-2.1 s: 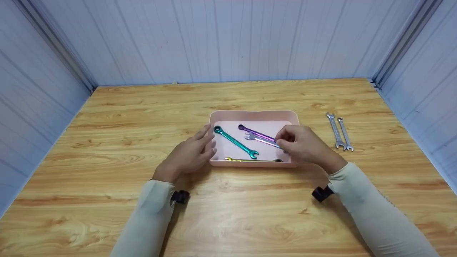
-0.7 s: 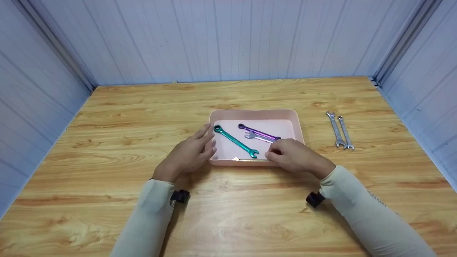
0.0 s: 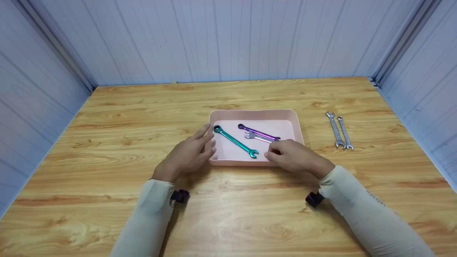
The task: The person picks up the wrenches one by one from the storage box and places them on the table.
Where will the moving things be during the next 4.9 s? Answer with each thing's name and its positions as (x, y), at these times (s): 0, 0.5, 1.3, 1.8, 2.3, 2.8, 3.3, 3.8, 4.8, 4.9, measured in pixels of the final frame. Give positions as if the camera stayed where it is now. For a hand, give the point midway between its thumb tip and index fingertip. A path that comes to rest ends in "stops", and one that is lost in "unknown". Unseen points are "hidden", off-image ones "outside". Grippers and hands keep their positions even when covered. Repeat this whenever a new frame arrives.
gold combination wrench: hidden hidden (263, 159) (263, 158) (263, 156) (263, 152) (263, 148) (263, 147) (268, 132) (271, 130)
right hand: (266, 156) (267, 160) (271, 158) (271, 157) (270, 153) (270, 149) (270, 147) (269, 150) (277, 139) (278, 137)

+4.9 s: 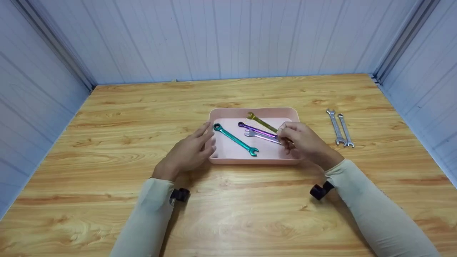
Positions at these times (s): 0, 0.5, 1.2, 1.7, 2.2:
gold combination wrench: (271, 128) (273, 127) (284, 124) stops
right hand: (278, 134) (276, 130) (281, 126) stops

